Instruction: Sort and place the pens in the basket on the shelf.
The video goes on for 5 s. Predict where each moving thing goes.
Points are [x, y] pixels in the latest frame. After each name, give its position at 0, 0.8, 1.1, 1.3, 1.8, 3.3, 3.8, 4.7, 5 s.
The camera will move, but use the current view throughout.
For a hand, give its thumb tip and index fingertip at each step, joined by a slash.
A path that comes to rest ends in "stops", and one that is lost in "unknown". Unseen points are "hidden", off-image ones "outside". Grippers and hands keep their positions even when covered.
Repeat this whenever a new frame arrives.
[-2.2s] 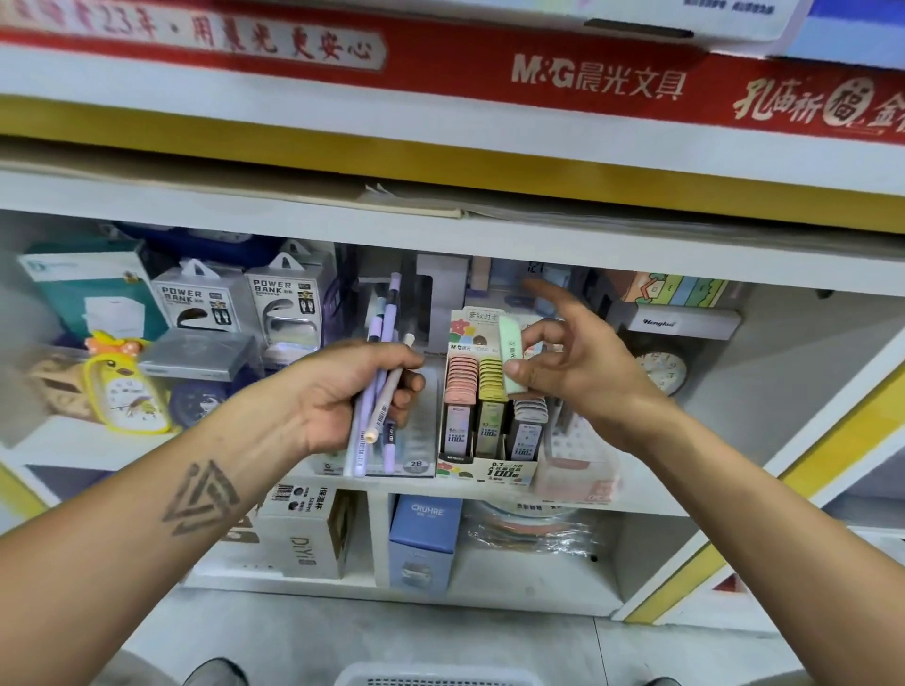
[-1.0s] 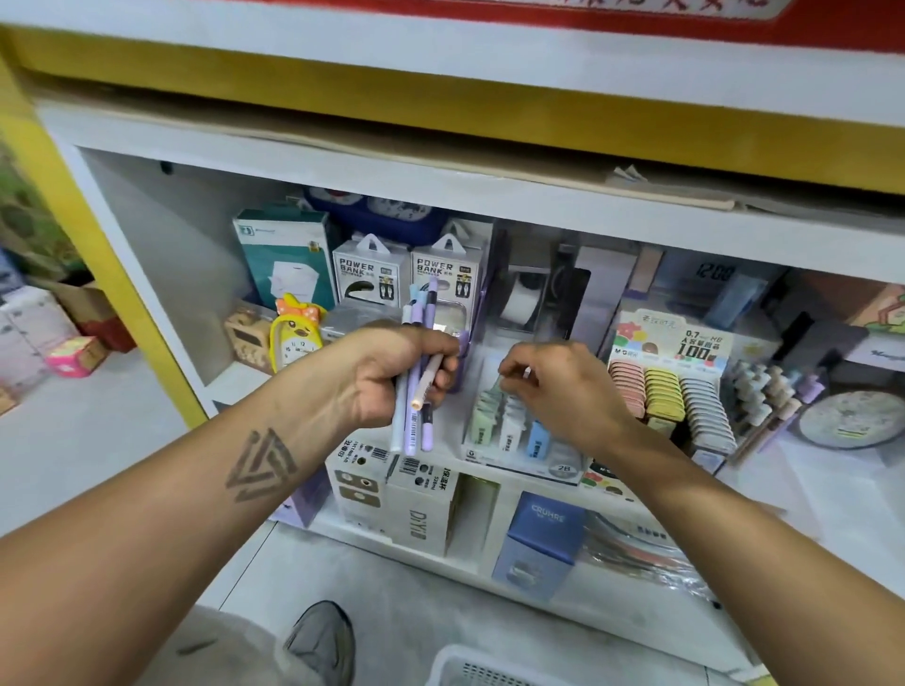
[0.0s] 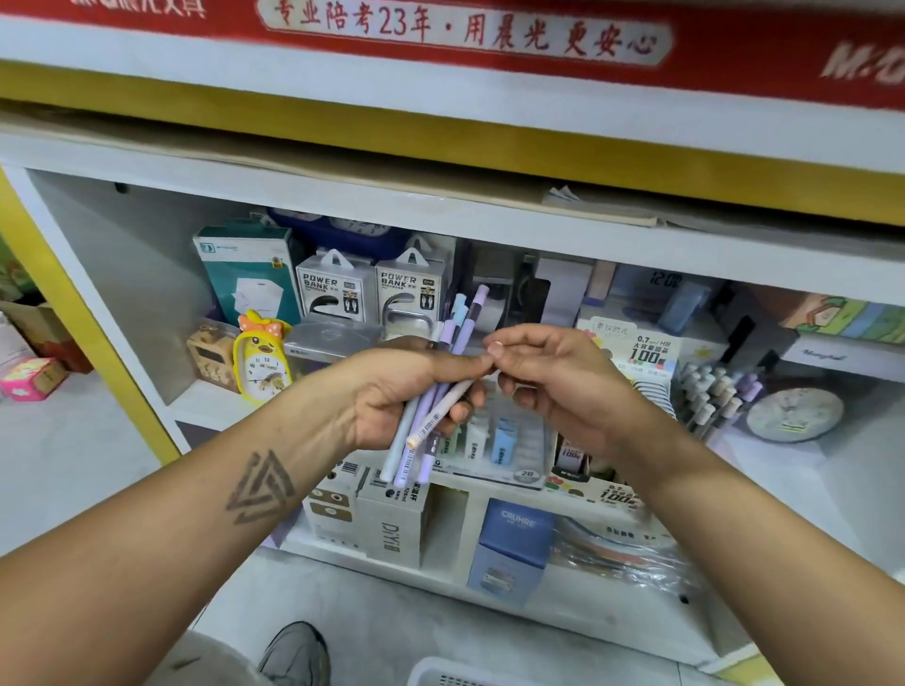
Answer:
bunch of pastel pens: [431, 396] [597, 412] [638, 430] [647, 434] [664, 438] [658, 435] [668, 445] [669, 460] [665, 453]
beige pen: [448, 403] [754, 420] [757, 440] [757, 448] [740, 449] hidden hidden hidden hidden
purple pen: hidden hidden [667, 444] [674, 449] [694, 453] [807, 426] [768, 437] hidden hidden
purple pen: hidden hidden [657, 411] [666, 417] [686, 414] [694, 415] [707, 426] [783, 439] [793, 435]
light blue pen: hidden hidden hidden hidden hidden [677, 422] [689, 431] [702, 443] [691, 429]
light blue pen: hidden hidden hidden hidden hidden [661, 433] [673, 442] [683, 454] [675, 443]
pale gray pen: hidden hidden hidden hidden hidden [639, 469] [650, 471] [657, 476] [658, 470]
purple pen: hidden [587, 433] [622, 446] [631, 452] [628, 457] [629, 456] [637, 465] [644, 472] [646, 465]
left hand: [495, 366]/[494, 382] [650, 402]/[662, 403] [695, 412]/[701, 419] [700, 420]/[707, 425] [706, 438]/[717, 430] [698, 434]/[708, 426] [714, 448]/[724, 435] [730, 458]/[747, 448] [704, 444]/[721, 437]
right hand: [491, 354]/[482, 350] [786, 366]/[785, 359] [770, 406]/[774, 392] [764, 414]/[768, 399] [760, 426]/[746, 420] [836, 383]/[862, 373] [789, 406]/[799, 408] [830, 364]/[817, 353] [820, 397]/[810, 396]

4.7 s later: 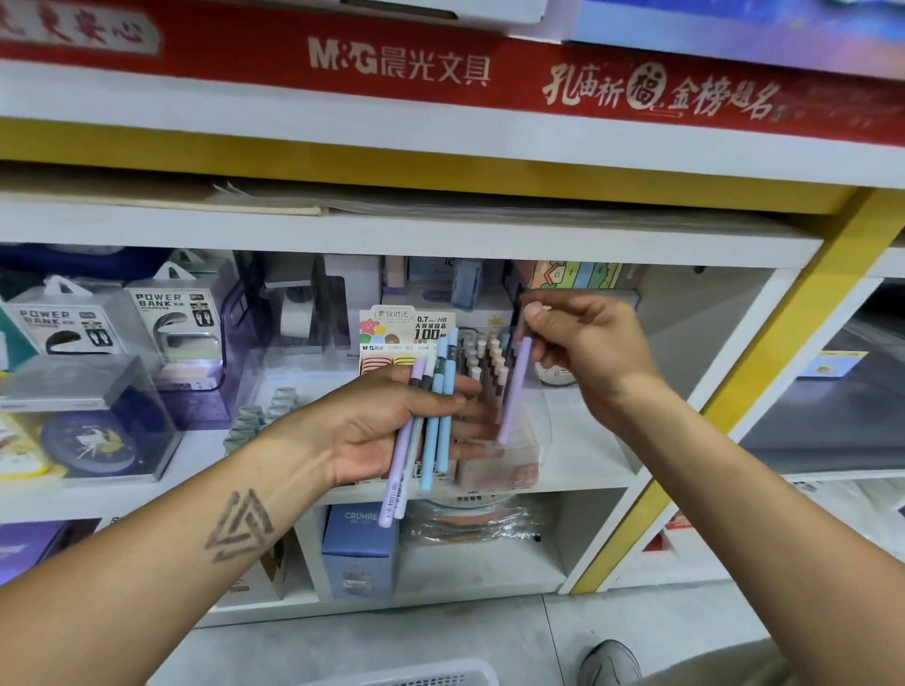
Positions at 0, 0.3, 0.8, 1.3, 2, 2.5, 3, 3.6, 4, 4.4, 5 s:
bunch of pastel pens: [421, 427] [423, 421] [435, 426] [439, 439] [426, 431] [432, 436] [434, 448] [429, 438] [432, 444] [440, 446] hidden
light blue pen: [447, 405] [441, 394] [459, 398] [473, 412] [511, 384] [511, 382] hidden hidden hidden hidden hidden
light blue pen: [433, 419] [430, 410] [444, 416] [452, 430] [440, 412] [449, 417] [471, 414] [512, 385] [511, 388] hidden hidden
pale gray pen: [413, 444] [419, 438] [427, 446] [430, 459] [426, 442] [433, 448] [440, 453] [435, 437] [441, 441] [450, 442] [497, 374]
purple pen: [402, 444] [407, 437] [415, 448] [416, 459] [414, 442] [419, 449] [425, 456] [422, 441] [425, 449] [435, 449] [411, 422]
left hand: [464, 412]/[485, 399] [448, 405]/[470, 395] [468, 418]/[490, 406] [476, 430]/[502, 418] [449, 408]/[468, 398] [459, 416]/[476, 405] [466, 418]/[490, 410] [449, 404]/[462, 390] [459, 411]/[475, 402] [469, 414]/[485, 402] [425, 373]/[451, 377]
right hand: [534, 315]/[527, 307] [542, 343]/[535, 343] [523, 362]/[520, 361] [492, 346]/[489, 339] [521, 358]/[519, 361] [517, 350]/[512, 349] [498, 345]/[492, 331] [519, 357]/[527, 353] [511, 359]/[512, 362] [462, 362]/[460, 361] [509, 340]/[508, 329]

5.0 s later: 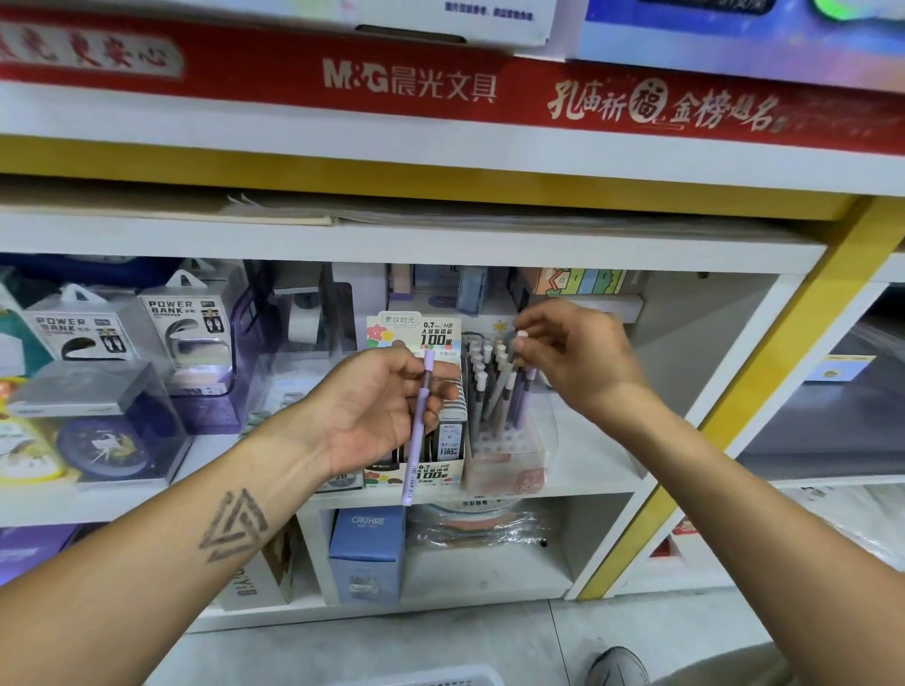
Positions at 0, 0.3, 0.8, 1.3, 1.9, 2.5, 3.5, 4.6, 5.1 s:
pale gray pen: [502, 379] [492, 397] [488, 401] [491, 398] hidden hidden hidden hidden hidden
purple pen: [417, 427] [430, 431] [431, 434] [436, 440] [475, 414] [527, 398] hidden hidden hidden
left hand: [431, 378]/[457, 382] [438, 389]/[459, 386] [442, 394]/[462, 386] [449, 399]/[467, 391] [488, 385]/[496, 389] [472, 423]/[490, 355] [361, 665]/[365, 655] outside outside
right hand: [514, 346]/[513, 335] [495, 364]/[496, 355] [489, 370]/[494, 371] [497, 361]/[495, 361] [510, 349]/[501, 341] [532, 366]/[544, 370] [476, 685]/[480, 682] outside outside

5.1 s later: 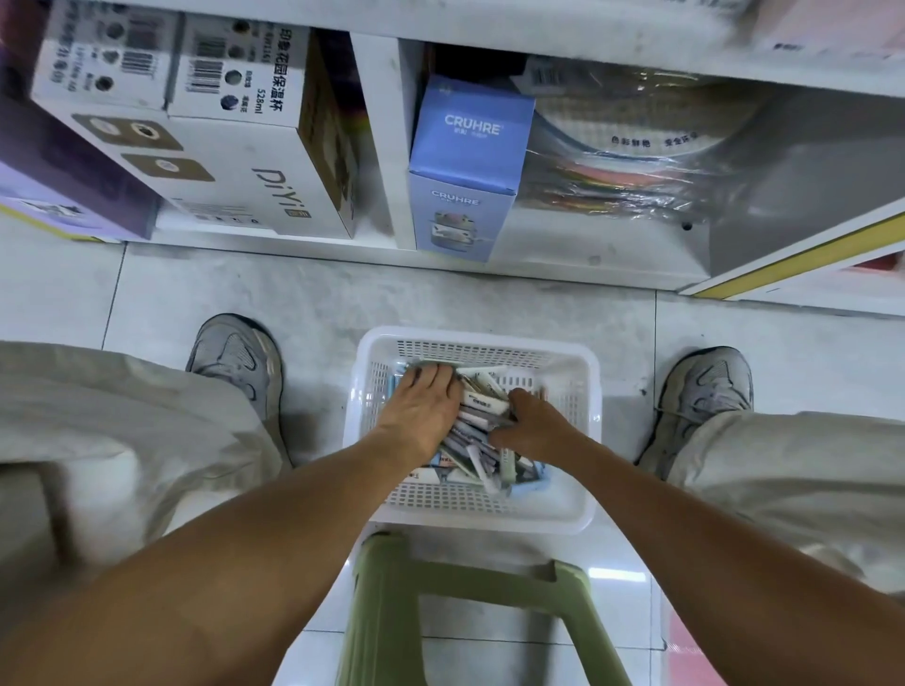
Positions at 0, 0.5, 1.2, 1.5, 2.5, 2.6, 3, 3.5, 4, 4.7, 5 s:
bunch of lead cases and a pen: [471, 421] [484, 407] [467, 420] [456, 425] [433, 415] [439, 417] [433, 424] [451, 400] [556, 182] hidden outside
white pencil lead case: hidden hidden [426, 296] [426, 296] [426, 296] [418, 305] [428, 318] [496, 312] outside hidden outside
white pencil lead case: hidden hidden hidden hidden [429, 438] [434, 441] [421, 448] [433, 420] [502, 192] hidden outside
blue pencil lead case: hidden hidden hidden hidden [446, 387] [449, 391] [453, 396] [483, 372] [696, 69] hidden hidden
left hand: [430, 421]/[454, 375] [467, 373]/[450, 377] [496, 386]/[471, 386] [483, 396]/[467, 390] [454, 413]/[456, 381] [456, 409]/[460, 381] [450, 400]/[457, 389] [491, 371]/[491, 367] [715, 35]/[713, 50] unknown
right hand: [491, 439]/[503, 418] [507, 413]/[501, 413] [459, 451]/[447, 409] [469, 456]/[446, 432] [440, 300]/[418, 282] [442, 312]/[409, 288] [441, 315]/[435, 305] [511, 309]/[500, 319] outside unknown

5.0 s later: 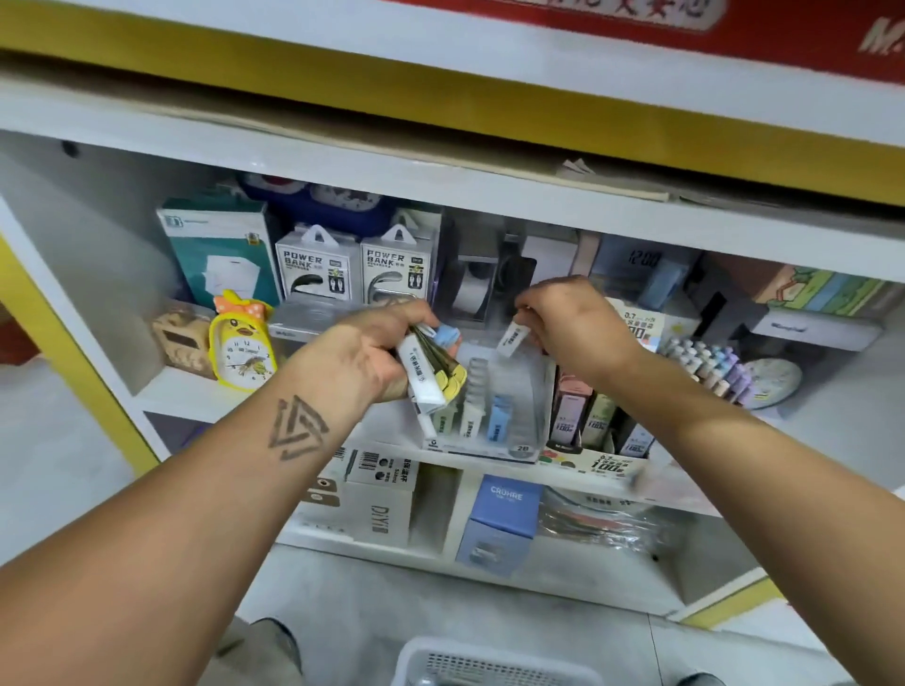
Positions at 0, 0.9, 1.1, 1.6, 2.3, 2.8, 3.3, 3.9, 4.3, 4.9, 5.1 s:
bunch of lead cases and a pen: [434, 371] [437, 373] [430, 365] [429, 361] [457, 356] [441, 362] [417, 381] [410, 385] [444, 383] [476, 385] [466, 387]
white pencil lead case: [515, 335] [480, 350] [473, 354] [475, 351] hidden hidden hidden hidden hidden hidden hidden
white pencil lead case: [420, 373] [425, 377] [417, 371] [415, 367] [445, 362] [531, 321] [489, 323] [476, 355] hidden hidden hidden
blue pencil lead case: [445, 337] [448, 339] [441, 332] [441, 328] [457, 328] [447, 332] [432, 348] [427, 352] [479, 341] [587, 354] [584, 354]
white pencil lead case: hidden hidden hidden hidden hidden hidden hidden hidden [460, 306] [499, 325] [485, 324]
left hand: [444, 334]/[439, 325] [445, 336]/[444, 333] [441, 327]/[439, 327] [442, 324]/[439, 324] [453, 328]/[454, 324] [446, 325]/[437, 325] [433, 340]/[424, 335] [431, 346]/[422, 341] [483, 351]/[488, 343] [518, 361]/[516, 359] [501, 362]/[505, 364]
right hand: [523, 314]/[526, 328] [473, 341]/[473, 349] [476, 344]/[477, 347] [479, 338]/[480, 342] [437, 386]/[475, 365] [554, 331]/[531, 316] [505, 309]/[501, 300] [490, 344]/[473, 343] [487, 318]/[475, 320] [567, 333]/[559, 318] [547, 354]/[554, 348]

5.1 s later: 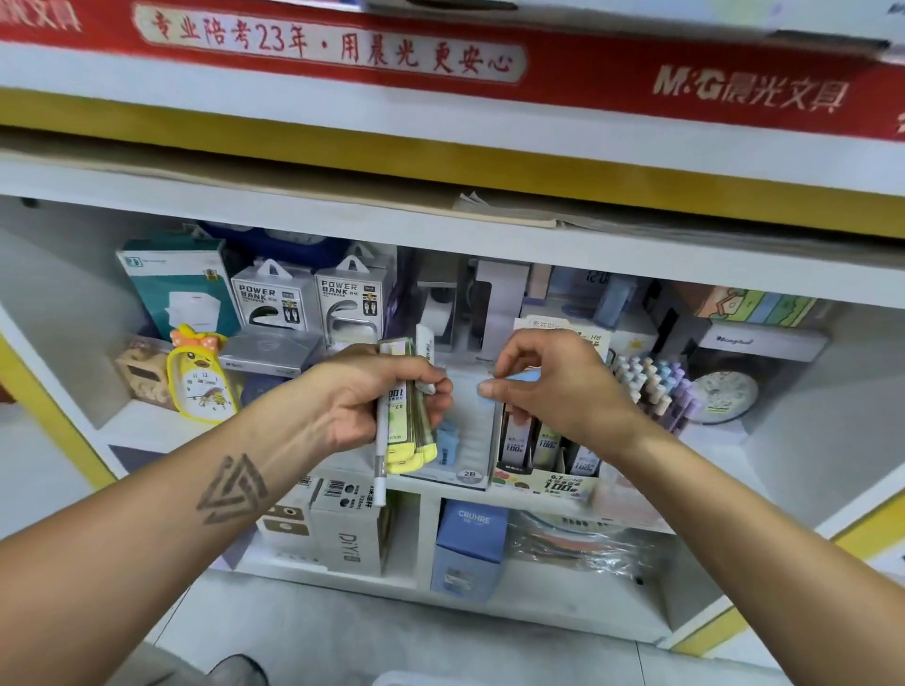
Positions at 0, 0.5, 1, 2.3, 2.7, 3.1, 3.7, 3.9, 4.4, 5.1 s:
bunch of lead cases and a pen: [406, 413] [371, 424] [365, 431] [366, 413] [343, 421] [338, 422] [373, 428] [383, 425] [393, 414] [386, 423]
blue pencil lead case: [520, 378] [456, 402] [444, 427] [449, 420] [449, 420] [449, 420] hidden hidden hidden hidden
white pencil lead case: [424, 351] [393, 365] [393, 370] [462, 358] [451, 357] [437, 365] hidden hidden hidden hidden
blue pencil lead case: hidden hidden hidden hidden [365, 388] [359, 387] [403, 384] [452, 364] [450, 374] [454, 399]
left hand: [441, 388]/[445, 389] [406, 401]/[412, 404] [408, 406]/[412, 408] [394, 389]/[395, 381] [380, 400]/[378, 396] [374, 397]/[376, 397] [415, 401]/[426, 398] [422, 399]/[436, 404] [428, 385]/[428, 384] [415, 391]/[412, 394]
right hand: [486, 378]/[492, 373] [472, 381]/[468, 392] [461, 408]/[447, 418] [490, 346]/[483, 337] [467, 344]/[463, 340] [448, 350]/[439, 349] [405, 374]/[408, 379] [456, 352]/[453, 361] [450, 376]/[443, 363] [463, 383]/[460, 385]

